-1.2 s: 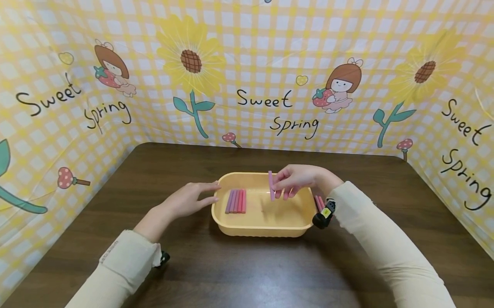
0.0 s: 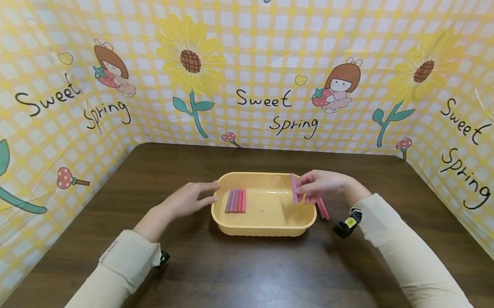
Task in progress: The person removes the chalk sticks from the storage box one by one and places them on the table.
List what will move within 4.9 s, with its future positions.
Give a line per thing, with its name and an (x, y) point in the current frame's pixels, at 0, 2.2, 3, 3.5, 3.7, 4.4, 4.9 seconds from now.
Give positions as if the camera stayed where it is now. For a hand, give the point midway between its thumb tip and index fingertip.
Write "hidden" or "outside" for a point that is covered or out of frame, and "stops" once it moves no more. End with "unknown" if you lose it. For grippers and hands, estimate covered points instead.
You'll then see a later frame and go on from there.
light pink chalk stick: (294, 188) (333, 200) (329, 205) stops
right hand: (286, 194) (325, 204) (322, 209) (323, 208) (322, 205) (310, 191) (296, 186)

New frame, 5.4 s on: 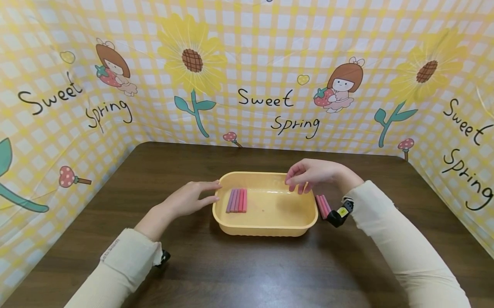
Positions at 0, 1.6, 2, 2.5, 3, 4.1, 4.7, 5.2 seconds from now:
bright pink chalk stick: (245, 200) (245, 200) (245, 200) (245, 200) (245, 201) (246, 201) (249, 199) (253, 192)
right hand: (278, 184) (243, 195) (240, 201) (239, 202) (238, 201) (240, 202) (243, 200) (247, 194)

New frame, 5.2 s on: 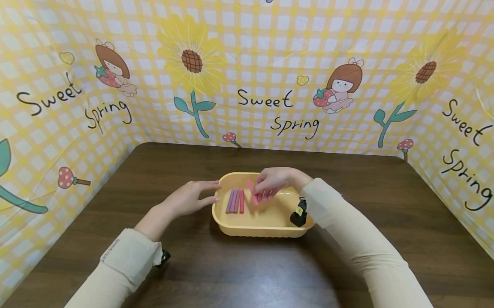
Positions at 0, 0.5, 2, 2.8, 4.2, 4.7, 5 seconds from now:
bright pink chalk stick: (253, 192) (260, 189) (285, 190) (296, 190) (322, 191) (332, 197) (334, 199)
right hand: (246, 194) (253, 190) (277, 191) (289, 191) (313, 193) (323, 197) (325, 199)

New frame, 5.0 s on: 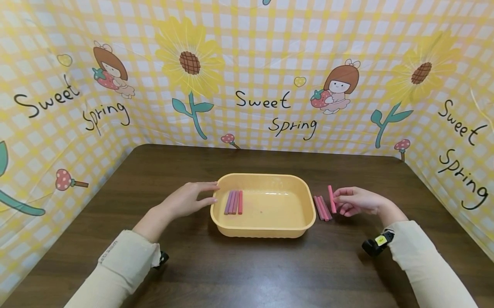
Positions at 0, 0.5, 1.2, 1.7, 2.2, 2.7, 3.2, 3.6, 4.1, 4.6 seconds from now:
right hand: (323, 199) (322, 204) (322, 207) (323, 204) (315, 190) (297, 183) (279, 183) (264, 185) (251, 190) (244, 192)

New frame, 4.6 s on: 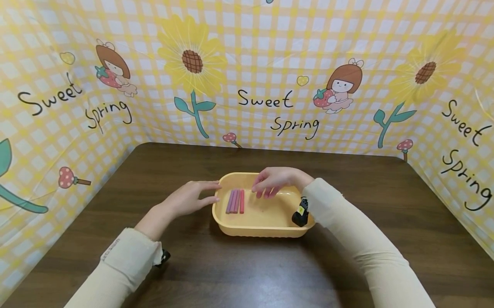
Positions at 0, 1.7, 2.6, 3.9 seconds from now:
coral red chalk stick: (242, 202) (243, 202) (254, 193) (279, 188)
right hand: (246, 191) (236, 203) (247, 194) (271, 191)

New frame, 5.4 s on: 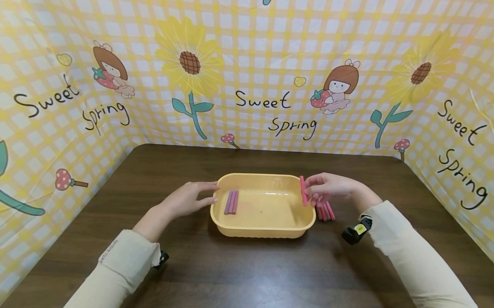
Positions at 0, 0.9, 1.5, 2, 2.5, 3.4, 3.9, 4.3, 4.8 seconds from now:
coral red chalk stick: (303, 191) (324, 192) (334, 195) (336, 200) (335, 206) stops
right hand: (295, 193) (315, 193) (325, 195) (326, 200) (325, 206) (325, 202) (314, 191) (298, 188) (277, 188)

